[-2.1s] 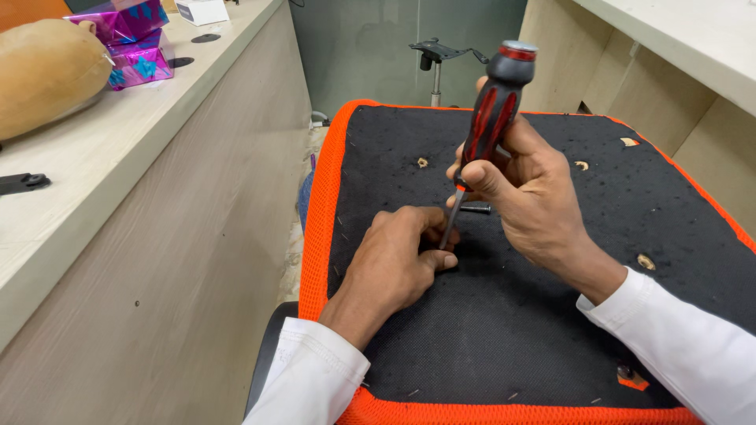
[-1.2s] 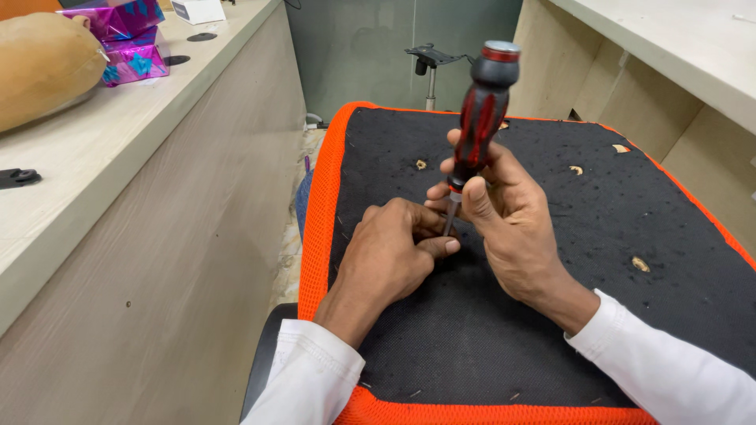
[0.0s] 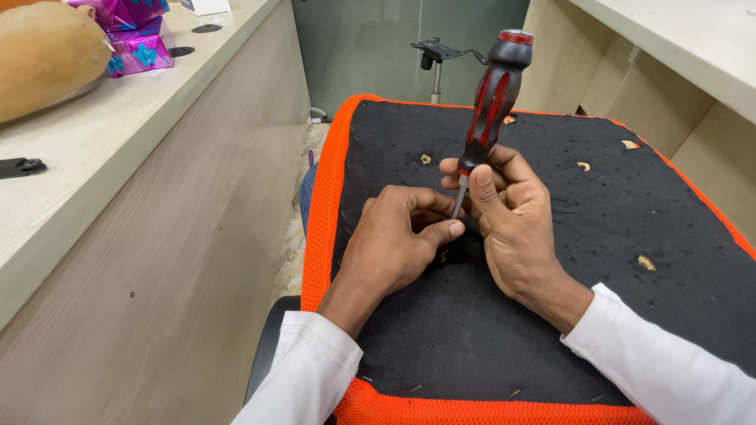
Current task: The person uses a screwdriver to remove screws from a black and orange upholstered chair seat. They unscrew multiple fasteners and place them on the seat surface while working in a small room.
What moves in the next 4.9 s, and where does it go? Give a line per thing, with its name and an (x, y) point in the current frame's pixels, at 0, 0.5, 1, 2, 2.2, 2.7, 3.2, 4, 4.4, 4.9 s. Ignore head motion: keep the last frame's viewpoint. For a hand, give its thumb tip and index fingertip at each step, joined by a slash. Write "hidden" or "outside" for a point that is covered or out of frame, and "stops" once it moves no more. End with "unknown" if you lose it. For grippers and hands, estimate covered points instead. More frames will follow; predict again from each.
red and black screwdriver: (484, 130) (477, 133) (494, 136) (477, 135) (473, 141) (481, 138) (487, 139) (486, 135) (471, 136) (451, 138)
left hand: (461, 228)/(459, 208) (457, 237)/(452, 225) (460, 246)/(448, 234) (457, 255)/(442, 244) (463, 242)/(463, 223) (460, 248)/(444, 240) (463, 240)/(447, 231) (462, 221)/(461, 206) (460, 221)/(449, 210) (457, 215)/(450, 206)
right hand: (481, 170)/(467, 150) (471, 178)/(467, 151) (485, 167)/(467, 141) (471, 177)/(465, 139) (483, 172)/(455, 150) (475, 177)/(472, 147) (479, 176)/(454, 156) (487, 164)/(460, 152) (479, 161)/(453, 143) (472, 157)/(441, 142)

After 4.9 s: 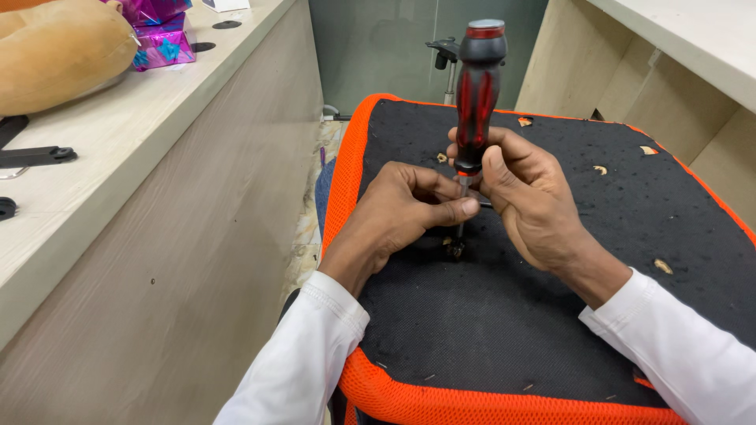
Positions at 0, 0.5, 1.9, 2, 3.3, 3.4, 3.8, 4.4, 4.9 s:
red and black screwdriver: (471, 133) (473, 129) (497, 130) (506, 133) (495, 130) stops
left hand: (475, 212)/(467, 203) (469, 203)/(475, 186) (476, 211)/(479, 193) (480, 213)/(478, 195) (484, 213)/(492, 195) (483, 216)/(486, 198) (482, 211)/(483, 195) (478, 211)/(474, 192) (479, 211)/(468, 195)
right hand: (493, 153)/(461, 137) (488, 150)/(457, 129) (506, 151)/(480, 116) (503, 157)/(482, 116) (507, 149)/(489, 109) (510, 149)/(486, 113) (502, 151)/(483, 117) (488, 158)/(478, 116) (489, 151)/(474, 115)

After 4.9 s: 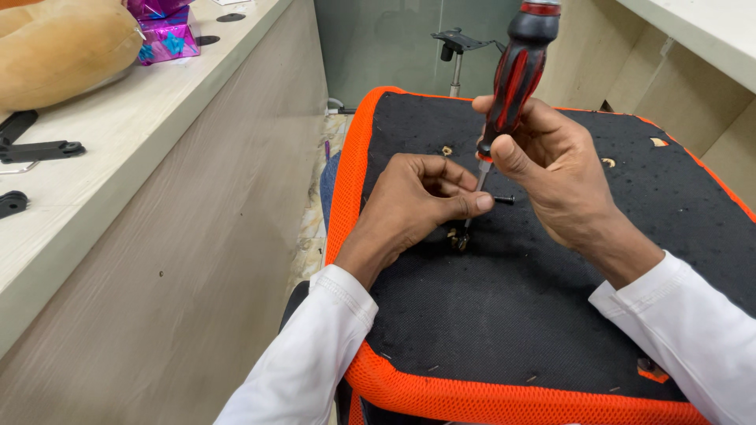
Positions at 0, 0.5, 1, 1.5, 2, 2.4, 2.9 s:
left hand: (485, 206)/(475, 190) (491, 212)/(474, 198) (485, 212)/(479, 194) (488, 211)/(482, 194) (487, 210)/(480, 194) (490, 205)/(491, 191) (492, 204)/(496, 189)
right hand: (497, 144)/(481, 108) (505, 148)/(483, 105) (512, 142)/(484, 100) (513, 138)/(489, 98) (509, 144)/(487, 102) (510, 141)/(490, 100) (513, 136)/(491, 99)

